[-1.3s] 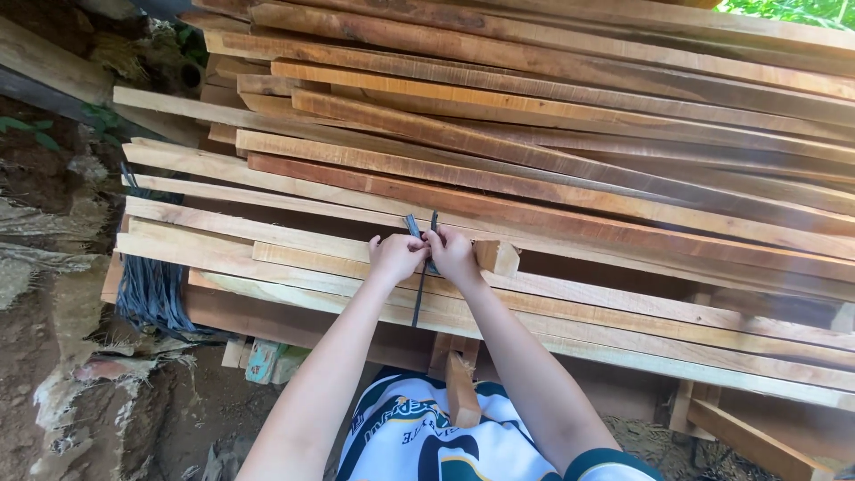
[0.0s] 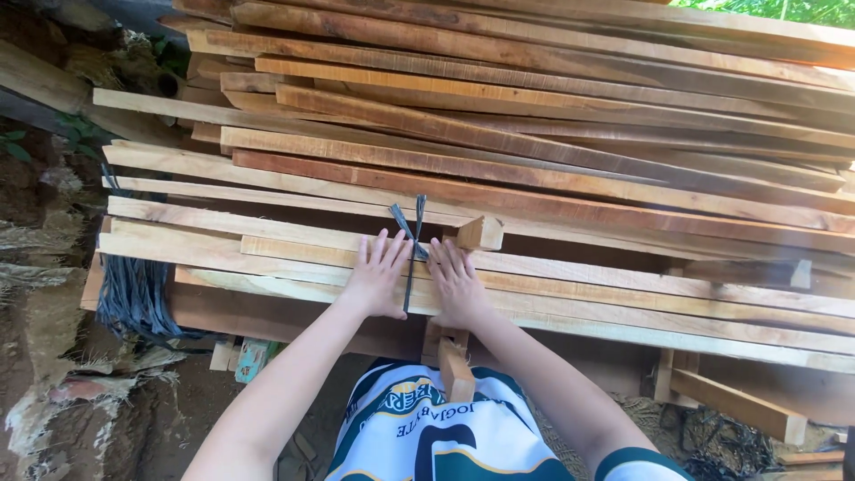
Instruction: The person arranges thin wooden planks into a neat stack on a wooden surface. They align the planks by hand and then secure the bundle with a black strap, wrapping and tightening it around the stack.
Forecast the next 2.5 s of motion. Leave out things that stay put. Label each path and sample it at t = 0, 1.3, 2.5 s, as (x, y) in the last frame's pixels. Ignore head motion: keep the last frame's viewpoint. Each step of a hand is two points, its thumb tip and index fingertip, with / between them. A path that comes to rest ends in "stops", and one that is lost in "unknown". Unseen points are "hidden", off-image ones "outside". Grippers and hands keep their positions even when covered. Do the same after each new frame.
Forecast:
left hand: (405, 317)/(409, 242) (388, 302)/(407, 256) (212, 307)/(200, 285)
right hand: (434, 324)/(432, 256) (426, 320)/(427, 258) (185, 310)/(190, 290)

